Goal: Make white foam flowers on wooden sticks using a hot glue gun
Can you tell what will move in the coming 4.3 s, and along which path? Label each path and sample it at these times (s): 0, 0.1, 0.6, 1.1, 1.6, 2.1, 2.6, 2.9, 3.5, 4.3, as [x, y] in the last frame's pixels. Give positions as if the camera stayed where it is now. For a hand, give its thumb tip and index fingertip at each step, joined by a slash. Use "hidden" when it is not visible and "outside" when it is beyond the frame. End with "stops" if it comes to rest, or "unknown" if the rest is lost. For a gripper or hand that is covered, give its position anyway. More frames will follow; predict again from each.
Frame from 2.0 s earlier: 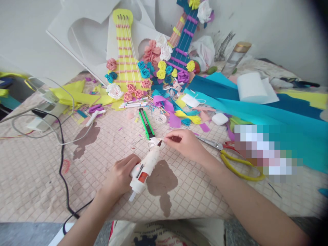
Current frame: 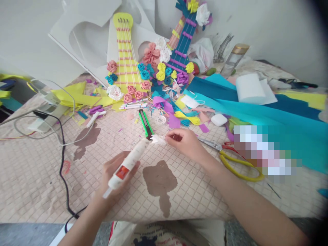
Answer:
white hot glue gun: [128, 164] [113, 157] [85, 141] [87, 143] stops
white foam flower: [157, 140] [158, 141] [157, 142] [155, 145] [159, 146] [158, 148] [154, 147] [154, 147] [152, 145] [149, 143]
left hand: [135, 162]/[136, 160] [125, 155]/[126, 153] [98, 142]/[96, 142] unknown
right hand: [167, 140]/[165, 141] [167, 139]/[165, 141] [166, 140]/[165, 142] [165, 142]/[164, 145] [165, 143]/[164, 146] [164, 145]/[162, 148] [164, 145]/[162, 147] [164, 145]/[162, 147] [163, 144]/[160, 144] [164, 144]/[159, 138]

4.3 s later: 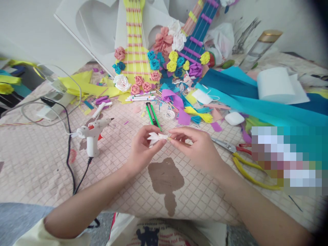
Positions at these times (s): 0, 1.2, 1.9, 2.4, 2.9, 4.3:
wooden stick: [179, 142] [185, 141] [189, 135] hidden hidden hidden
right hand: [173, 141]/[168, 134] [175, 138]/[170, 134] [180, 136]/[176, 131] [173, 139]/[168, 137] [168, 142]/[167, 137] [167, 143]/[167, 142]

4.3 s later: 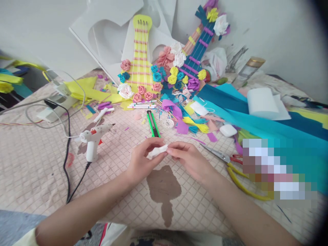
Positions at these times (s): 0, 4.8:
white foam flower: [159, 150] [135, 145]
left hand: [165, 153]/[163, 145] [134, 140]/[137, 144]

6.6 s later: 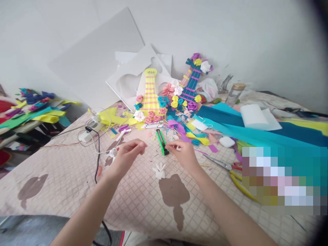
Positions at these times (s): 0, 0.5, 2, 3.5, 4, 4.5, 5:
white foam flower: [160, 171] [160, 171] [160, 171] [165, 162] [176, 150] [170, 154] [173, 160]
left hand: [145, 144]/[144, 150] [153, 141]/[155, 144] [156, 128]/[174, 129] [163, 161]/[162, 163] [177, 148]/[176, 143] [171, 150]/[171, 148] [175, 159]/[178, 155]
right hand: [166, 147]/[165, 148] [156, 148]/[155, 144] [182, 140]/[182, 141] [196, 138]/[196, 136] [203, 131]/[203, 141] [189, 143]/[191, 144] [176, 135]/[176, 138]

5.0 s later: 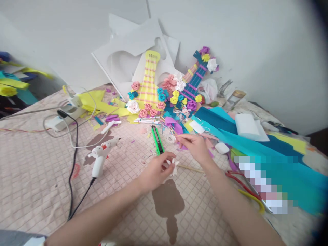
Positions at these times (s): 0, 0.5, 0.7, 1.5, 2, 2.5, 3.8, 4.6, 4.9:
white foam flower: [173, 167] [174, 170] [171, 167] [166, 155] [173, 160] [174, 159] [174, 162] stops
wooden stick: [191, 169] [191, 169] [191, 169] [177, 159] [180, 155] [181, 156] [184, 158] [188, 155] [187, 161]
left hand: [174, 165]/[177, 160] [175, 168]/[178, 162] [172, 162]/[174, 157] [167, 154]/[168, 151] [174, 159]/[175, 156] [174, 158]/[175, 155] [176, 165]/[177, 161] stops
right hand: [177, 138]/[176, 141] [136, 124]/[138, 125] [144, 121]/[144, 122] [182, 160]/[181, 163] [176, 158]/[174, 160] [177, 158]/[179, 165] [175, 165]/[177, 161] [180, 161]/[180, 160] [177, 165]/[177, 164]

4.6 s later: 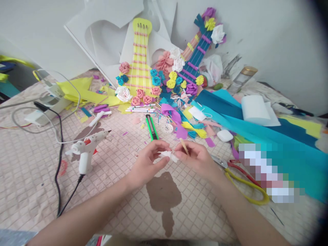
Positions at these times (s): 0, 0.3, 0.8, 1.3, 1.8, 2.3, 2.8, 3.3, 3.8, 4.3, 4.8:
white foam flower: [169, 156] [167, 156] [168, 158] [172, 159] [170, 152] [163, 147] [170, 154] [170, 160] [175, 158] [174, 167] [175, 167]
wooden stick: [184, 147] [184, 153] [186, 151] [235, 126] [225, 135] [198, 145] [193, 145] [187, 152] [189, 150] [188, 153] [190, 154]
left hand: [170, 157]/[170, 149] [169, 159]/[172, 151] [168, 161]/[175, 151] [169, 162]/[172, 149] [168, 151]/[167, 147] [161, 145]/[164, 144] [166, 150]/[166, 147] [173, 163]/[176, 159] stops
right hand: [175, 154]/[175, 153] [172, 159]/[172, 157] [175, 157]/[176, 159] [216, 128]/[217, 132] [204, 135]/[209, 134] [183, 149]/[185, 154] [183, 149]/[181, 153] [173, 164]/[177, 160] [175, 161]/[182, 162] [175, 164]/[181, 163] [176, 160]/[180, 161]

